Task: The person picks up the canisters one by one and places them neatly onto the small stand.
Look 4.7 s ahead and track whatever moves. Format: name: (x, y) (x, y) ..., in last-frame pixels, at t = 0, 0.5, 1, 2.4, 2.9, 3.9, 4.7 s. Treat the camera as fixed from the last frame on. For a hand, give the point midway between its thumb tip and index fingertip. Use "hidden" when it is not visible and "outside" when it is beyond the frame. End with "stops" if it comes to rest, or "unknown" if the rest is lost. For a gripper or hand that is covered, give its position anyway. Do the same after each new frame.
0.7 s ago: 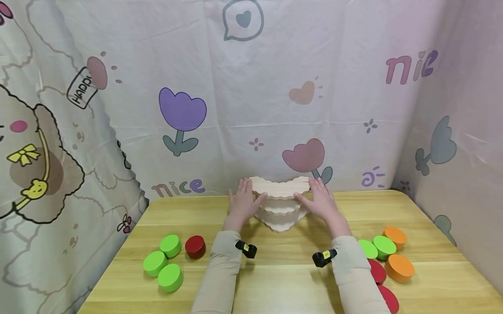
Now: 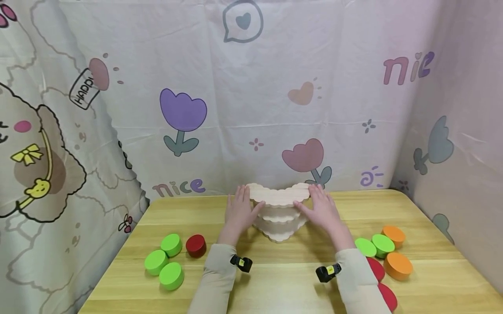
three-tier wooden stand: (279, 210) (278, 219) (280, 224) stops
red round canister: (387, 297) (387, 297) (387, 297) (387, 297) (387, 297) (382, 298) (354, 278)
right hand: (299, 194) (299, 201) (300, 206) (347, 243) (364, 288) (379, 306) (348, 282)

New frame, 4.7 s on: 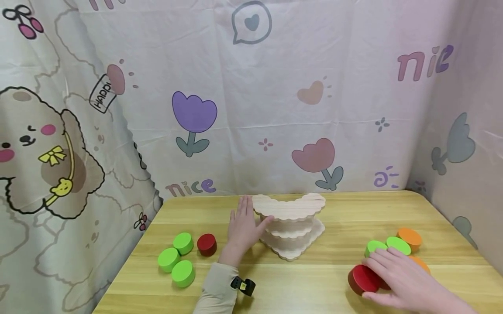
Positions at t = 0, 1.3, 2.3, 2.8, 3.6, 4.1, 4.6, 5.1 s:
red round canister: (365, 280) (306, 208) (271, 191) (263, 192) stops
right hand: (359, 285) (304, 208) (265, 191) (258, 191) (263, 189) (281, 196) (306, 207) (333, 229)

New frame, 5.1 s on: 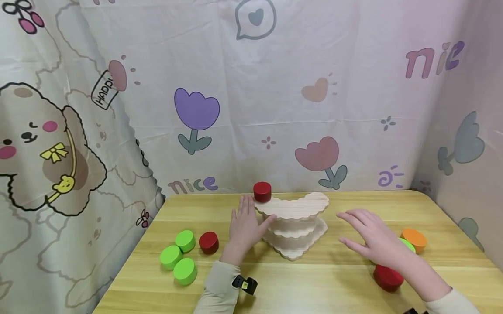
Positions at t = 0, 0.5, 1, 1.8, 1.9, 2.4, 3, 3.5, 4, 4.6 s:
red round canister: (387, 277) (387, 277) (387, 277) (389, 275) (387, 275) (374, 267) (350, 251) (335, 237) (320, 219) (296, 208)
right hand: (336, 230) (356, 253) (373, 270) (380, 280) (380, 279) (367, 270) (344, 253) (330, 239) (315, 221) (290, 209)

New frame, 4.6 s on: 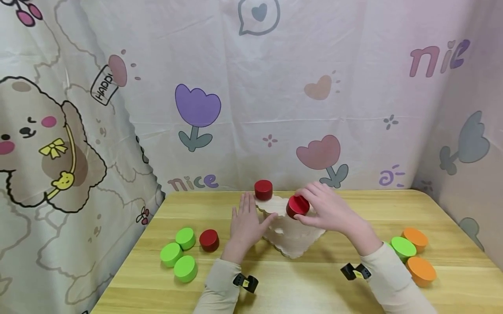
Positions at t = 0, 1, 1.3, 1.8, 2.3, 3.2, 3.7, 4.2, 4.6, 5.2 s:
red round canister: (298, 207) (283, 197) stops
green round canister: (382, 254) (382, 254) (382, 254) (382, 254) (382, 254) (382, 254) (382, 254) (384, 253) (382, 252) (372, 242)
right hand: (292, 208) (275, 198) (273, 197) (275, 197) (299, 204) (353, 231) (372, 244) (375, 253) (373, 252) (363, 241)

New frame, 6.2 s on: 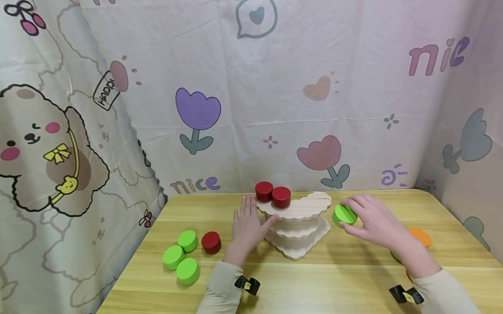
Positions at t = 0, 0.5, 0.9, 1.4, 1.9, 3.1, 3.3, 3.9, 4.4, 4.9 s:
green round canister: (344, 215) (329, 208) (318, 203) (307, 200) (302, 198) stops
right hand: (338, 215) (321, 206) (311, 202) (299, 199) (295, 197) (295, 198) (302, 201) (329, 214) (358, 227) (382, 241)

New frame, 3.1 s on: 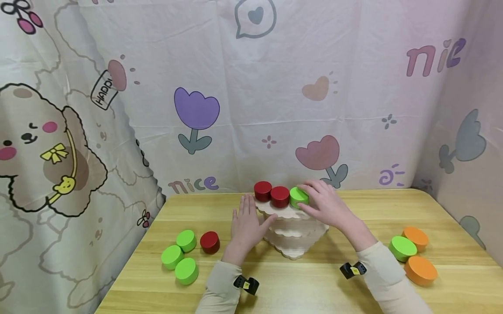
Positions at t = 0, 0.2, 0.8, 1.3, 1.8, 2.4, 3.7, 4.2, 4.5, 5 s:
orange round canister: (420, 270) (420, 270) (420, 270) (420, 270) (420, 270) (420, 270) (415, 268) (399, 261) (386, 256) (365, 243)
right hand: (294, 198) (301, 201) (328, 214) (357, 227) (380, 240) (404, 262) (402, 265) (384, 258) (372, 253) (353, 241)

